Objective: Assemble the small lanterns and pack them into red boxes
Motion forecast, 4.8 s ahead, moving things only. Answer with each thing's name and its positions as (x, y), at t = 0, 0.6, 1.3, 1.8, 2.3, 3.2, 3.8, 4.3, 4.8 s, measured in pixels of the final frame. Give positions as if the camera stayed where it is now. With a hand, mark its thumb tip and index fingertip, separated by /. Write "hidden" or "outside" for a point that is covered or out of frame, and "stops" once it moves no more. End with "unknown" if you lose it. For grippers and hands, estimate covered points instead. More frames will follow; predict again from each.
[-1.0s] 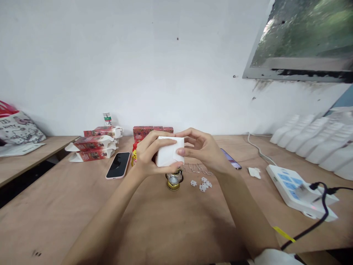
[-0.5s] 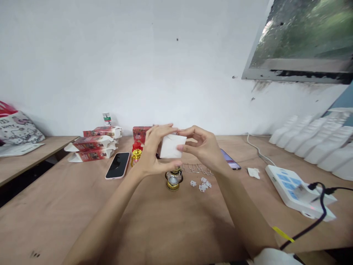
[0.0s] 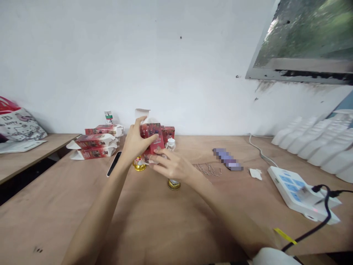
red cardboard lantern box: (151, 139) (154, 138) (165, 153) (167, 161) (166, 163) (180, 175) (179, 182) (176, 186) (176, 187)
bronze mini lantern: (174, 181) (173, 179) (188, 131) (183, 141) (182, 145) (180, 155) (179, 167) (177, 177) hidden
left hand: (158, 135)/(148, 119) (160, 140)/(146, 126) (171, 159)/(166, 138) (176, 164)/(172, 145) (174, 165)/(171, 146) (185, 173)/(178, 152) (176, 184)/(177, 162) unknown
right hand: (157, 163)/(153, 167) (175, 179)/(168, 173) (194, 129)/(196, 119) (183, 140)/(179, 134) (177, 150)/(175, 143) (182, 160)/(176, 157) (179, 172)/(173, 173) (181, 169)/(174, 174) (189, 159)/(177, 150)

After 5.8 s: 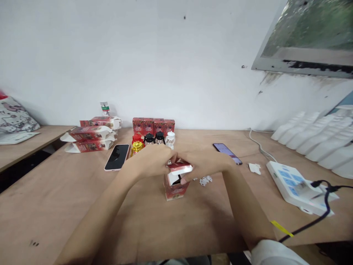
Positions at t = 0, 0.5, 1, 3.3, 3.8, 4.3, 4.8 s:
red cardboard lantern box: (176, 183) (177, 183) (177, 181) (178, 128) stops
white mini lantern: (170, 140) (170, 140) (170, 140) (170, 140) (175, 144) (180, 156) (185, 163)
left hand: (168, 166)/(170, 167) (163, 160)/(167, 164) unknown
right hand: (183, 182)/(173, 167) (181, 177)/(168, 168) (178, 181)/(171, 164) (174, 134)/(168, 129) (187, 146)/(183, 142) (176, 162)/(175, 160) (172, 170)/(175, 163)

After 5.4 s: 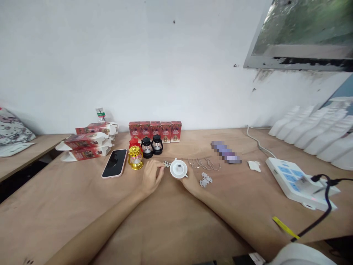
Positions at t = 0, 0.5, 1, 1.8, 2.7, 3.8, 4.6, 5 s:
left hand: (163, 167)/(164, 168) (172, 171)/(175, 172) (175, 172)/(176, 174) (175, 173)/(173, 173) (164, 170)/(165, 168) (172, 172)/(172, 173) (166, 171)/(166, 172) (168, 169)/(167, 169)
right hand: (175, 174)/(174, 167) (171, 178)/(176, 170) (171, 178)/(176, 171) (170, 179)/(178, 166) (176, 171)/(180, 160) (171, 177)/(173, 166) (176, 170)/(181, 159) (173, 174)/(177, 162)

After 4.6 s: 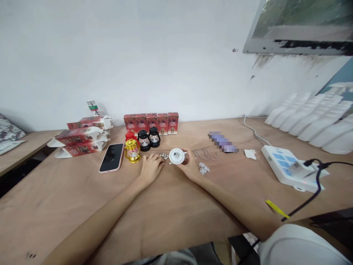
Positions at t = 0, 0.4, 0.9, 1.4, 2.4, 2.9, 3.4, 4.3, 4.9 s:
white mini lantern: (176, 156) (173, 161) (172, 166) (172, 166) (173, 167) (162, 155) (165, 159) (171, 166) (172, 167)
left hand: (164, 163)/(163, 164) (165, 161)/(164, 161) (169, 168)/(173, 167) (170, 166)/(171, 165) (179, 184)/(174, 158) (168, 162)/(163, 153) (167, 164)/(164, 155) (174, 170)/(170, 161) (173, 172)/(171, 162)
right hand: (173, 162)/(178, 151) (171, 166)/(174, 154) (168, 169)/(170, 158) (168, 170)/(170, 158) (166, 176)/(163, 161) (188, 170)/(182, 163) (180, 164)/(179, 165) (175, 169)/(172, 170) (176, 172)/(170, 170)

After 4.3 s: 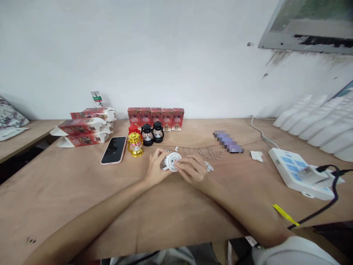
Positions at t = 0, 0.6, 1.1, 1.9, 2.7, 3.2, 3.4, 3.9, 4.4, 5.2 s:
left hand: (176, 166)/(173, 157) (175, 168)/(174, 158) (172, 168)/(173, 158) (173, 166)/(170, 157) (171, 165)/(170, 155) (169, 162)/(170, 151) stops
right hand: (178, 165)/(175, 165) (180, 168)/(173, 166) (181, 166)/(174, 164) (174, 167)/(172, 162) (178, 164)/(178, 159) (181, 160)/(178, 160) (179, 160)/(180, 163) (182, 159)/(180, 161) (182, 158)/(180, 159) (183, 156)/(187, 161)

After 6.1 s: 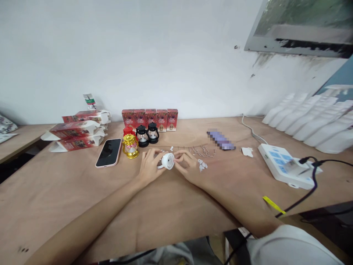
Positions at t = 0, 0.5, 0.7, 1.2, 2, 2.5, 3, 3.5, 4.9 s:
right hand: (176, 160)/(178, 165) (176, 160)/(172, 161) (175, 161)/(171, 162) (176, 160)/(170, 159) (176, 160)/(173, 159) (176, 161)/(172, 162) (176, 161)/(172, 163) (174, 158)/(178, 152) (212, 147)/(215, 143)

